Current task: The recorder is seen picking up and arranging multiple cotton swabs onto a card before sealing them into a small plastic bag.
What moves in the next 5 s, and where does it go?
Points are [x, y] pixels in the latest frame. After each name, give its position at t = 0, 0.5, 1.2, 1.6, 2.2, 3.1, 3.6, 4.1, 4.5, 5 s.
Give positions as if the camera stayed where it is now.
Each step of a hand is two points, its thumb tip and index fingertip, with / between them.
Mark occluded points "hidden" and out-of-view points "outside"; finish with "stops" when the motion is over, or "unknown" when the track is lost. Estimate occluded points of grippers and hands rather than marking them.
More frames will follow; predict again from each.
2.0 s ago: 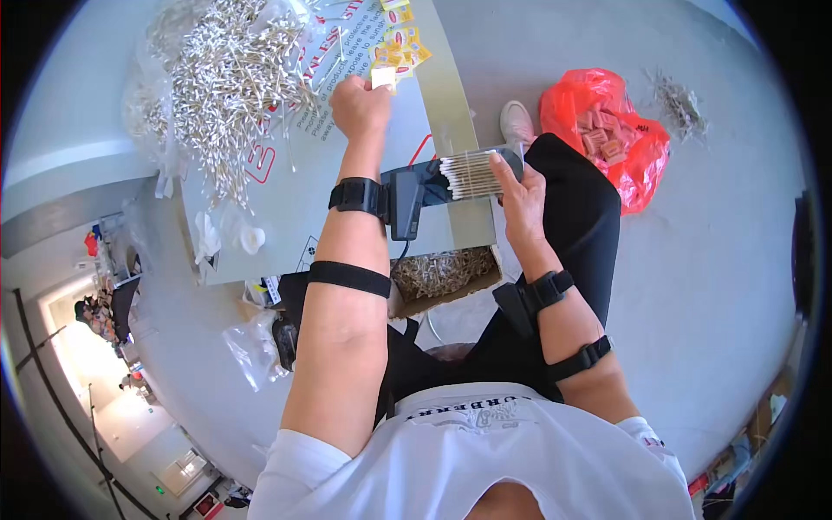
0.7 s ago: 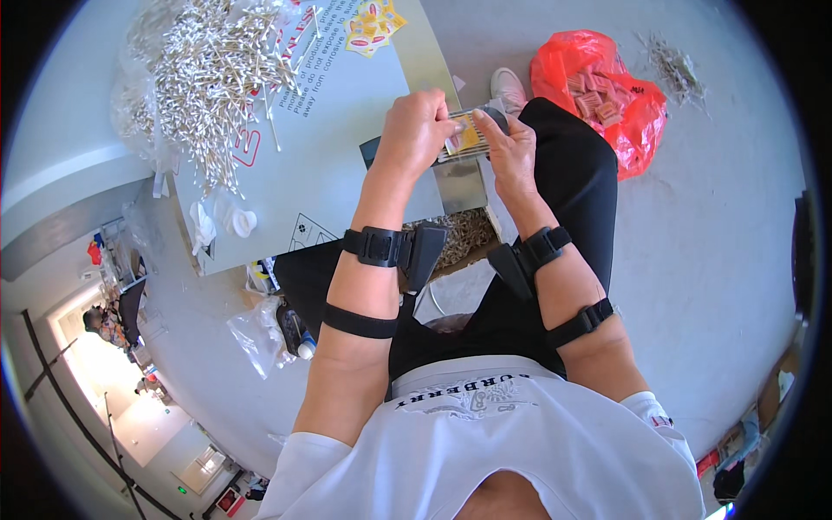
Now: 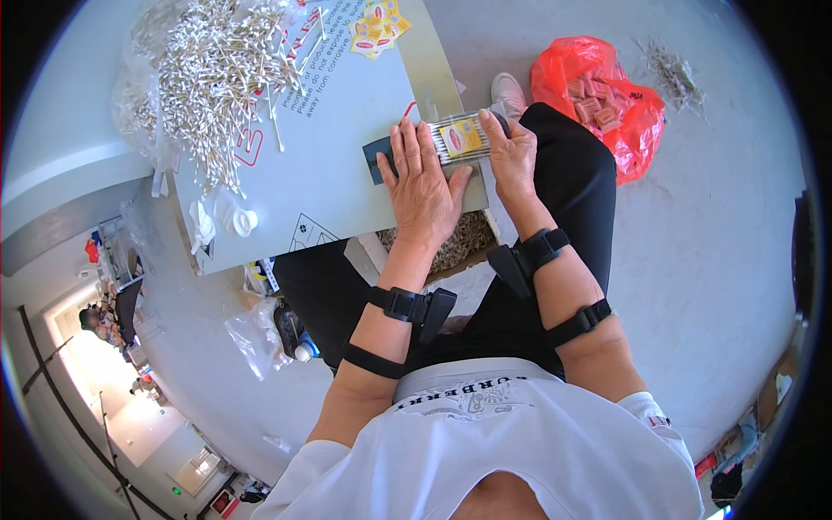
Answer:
yellow paper label: [462, 136] [464, 135] [456, 138] [457, 138] [456, 138] [434, 139] stops
small clear plastic bag: [478, 134] [482, 133] [477, 132] [474, 133] [472, 133] [437, 133] stops
bunch of cotton swabs: [458, 139] [463, 137] [458, 139] [459, 139] [459, 140] [422, 138] stops
bunch of cotton swabs: hidden hidden hidden hidden hidden hidden [344, 164] [343, 155] [327, 153] [342, 152]
right hand: [482, 111]/[477, 128] [493, 126]/[489, 141] [494, 124]/[494, 137] [487, 105]/[486, 118] [480, 105]/[486, 120] [455, 120]/[462, 105] [314, 81]/[335, 57] [343, 110]/[344, 98] [370, 137]/[363, 109] [350, 114]/[344, 98]

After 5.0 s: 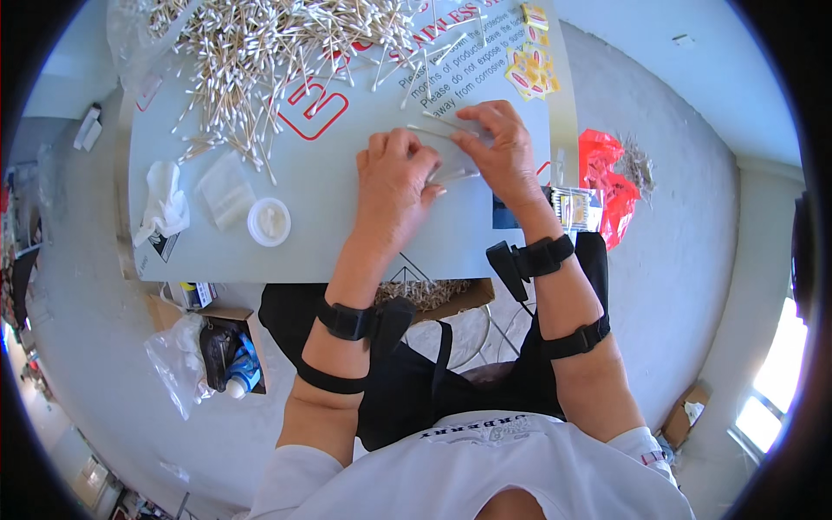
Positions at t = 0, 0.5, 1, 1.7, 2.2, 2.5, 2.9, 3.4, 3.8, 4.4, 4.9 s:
bunch of cotton swabs: [451, 175] [464, 197] [466, 197] [455, 194] [455, 194] [455, 194] [455, 194] [454, 183] [467, 183] [471, 187] [473, 189]
left hand: [431, 195]/[432, 158] [445, 202]/[445, 189] [447, 205]/[443, 192] [431, 146]/[405, 112] [419, 161]/[421, 158] [437, 178]/[434, 169] [421, 154]/[425, 122] [424, 168]/[405, 129] [465, 190]/[453, 149] [474, 203]/[460, 155] [471, 207]/[463, 156]
right hand: [463, 136]/[465, 115] [471, 134]/[464, 112] [461, 76]/[457, 68] [460, 126]/[467, 115] [460, 125]/[468, 122] [426, 76]/[436, 74] [460, 131]/[461, 127] [480, 155]/[476, 134] [479, 128]/[484, 113] [468, 31]/[478, 24] [434, 38]/[450, 38]

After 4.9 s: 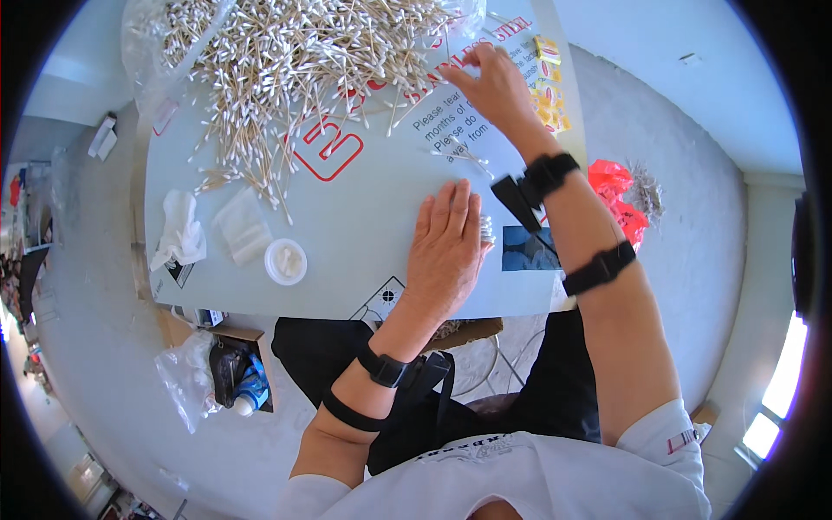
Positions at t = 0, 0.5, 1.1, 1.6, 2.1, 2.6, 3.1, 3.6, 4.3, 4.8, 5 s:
bunch of cotton swabs: [484, 230] [477, 226] [482, 229] [496, 237] [494, 236] [508, 236] [502, 237] [502, 240] stops
left hand: [482, 246]/[474, 197] [480, 239]/[463, 186] [484, 238]/[463, 188] [500, 243]/[478, 184] [458, 206]/[422, 164] [475, 203]/[463, 185] [477, 192]/[481, 190] [479, 231]/[481, 230] [483, 224]/[494, 211] [464, 191]/[468, 181] [468, 207]/[469, 192]
right hand: [446, 73]/[463, 73] [459, 139]/[478, 132] [489, 215]/[486, 205] [534, 223]/[523, 198] [526, 201]/[515, 177] [534, 213]/[533, 199] [508, 256]/[509, 253] [507, 260]/[509, 256] [510, 266]/[526, 246] [507, 261]/[527, 237] [526, 241]/[537, 218]

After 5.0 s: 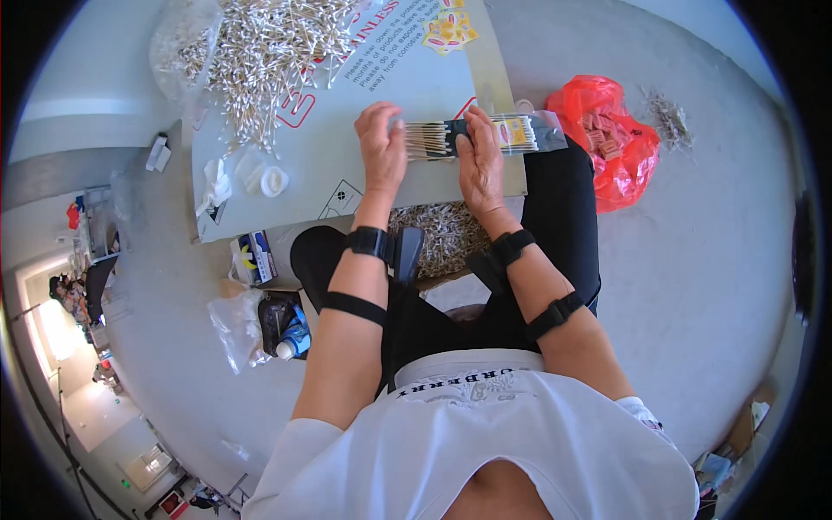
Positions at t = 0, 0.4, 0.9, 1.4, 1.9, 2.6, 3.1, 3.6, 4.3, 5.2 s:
bunch of cotton swabs: [424, 140] [431, 138] [434, 139] [429, 138] [448, 137] stops
left hand: [405, 123]/[403, 112] [394, 120]/[383, 101] [431, 167]/[413, 119] [381, 120]/[377, 99] [429, 120]/[404, 93] [464, 163]/[420, 121] [443, 129]/[430, 103] [467, 170]/[441, 121] [470, 176]/[445, 124] [470, 174]/[450, 126]
right hand: [457, 138]/[462, 116] [458, 112]/[457, 96] [458, 154]/[460, 149] [451, 157]/[449, 144] [474, 116]/[470, 100] [471, 107]/[462, 94] [467, 105]/[462, 94] [474, 157]/[470, 138] [472, 161]/[474, 140] [480, 119]/[468, 106]

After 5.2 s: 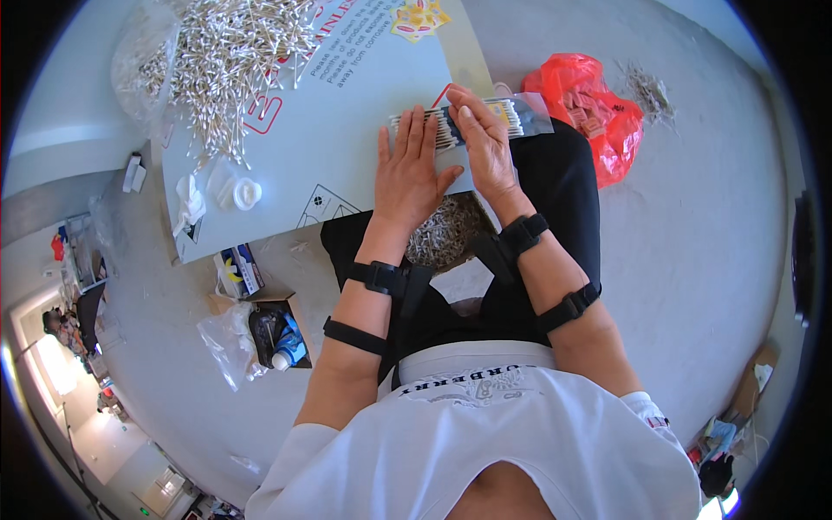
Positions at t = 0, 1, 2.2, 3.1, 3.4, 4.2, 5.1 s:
small clear plastic bag: [519, 116] [519, 116] [519, 116] [500, 116] [492, 117] [500, 120] [510, 117]
bunch of cotton swabs: [435, 129] [433, 131] [436, 129] [460, 123] [466, 121] [492, 119] [494, 117]
left hand: [455, 166]/[431, 117] [435, 155]/[415, 106] [450, 161]/[422, 110] [467, 157]/[436, 104] [482, 152]/[453, 100] [462, 98]/[450, 76] [303, 77]/[283, 68]
right hand: [463, 107]/[449, 94] [451, 147]/[435, 109] [455, 151]/[448, 127] [485, 131]/[493, 94] [486, 130]/[492, 95] [509, 90]/[500, 108] [415, 144]/[416, 141]

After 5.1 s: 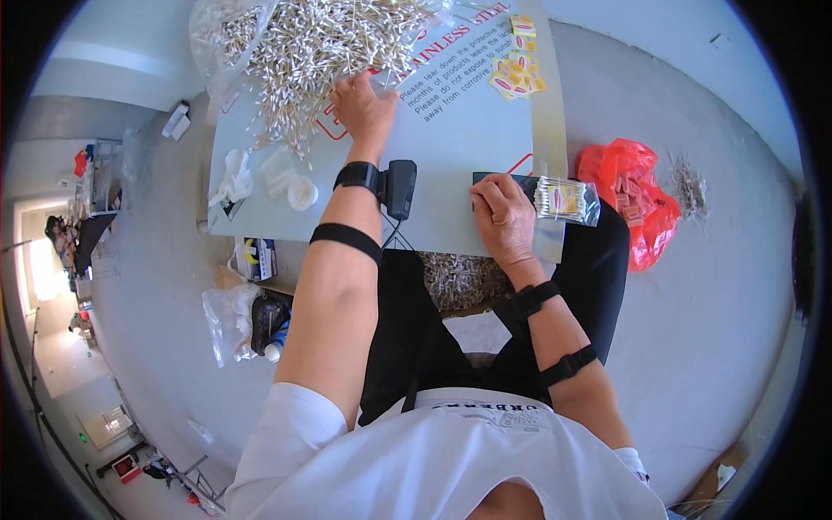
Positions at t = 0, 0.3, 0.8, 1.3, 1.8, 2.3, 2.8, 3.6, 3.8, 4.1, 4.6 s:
few loose cotton swabs: [382, 82] [415, 108] [412, 142] [421, 159] [422, 165] [429, 174] [436, 176] stops
left hand: [383, 92]/[366, 76] [412, 115]/[408, 109] [379, 162]/[365, 132] [393, 166]/[398, 158] [392, 174]/[396, 157] [410, 184]/[411, 177] [423, 157]/[421, 130] [430, 155]/[426, 146] [369, 99]/[350, 96] [377, 86]/[358, 89] [348, 92]/[343, 97]
right hand: [478, 196]/[480, 194] [470, 183]/[474, 171] [444, 152]/[445, 123] [454, 164]/[456, 158] [452, 172]/[448, 141] [459, 163]/[460, 158] [449, 152]/[461, 146] [463, 126]/[467, 119] [465, 151]/[481, 137] [458, 191]/[465, 163] [464, 166]/[474, 146]

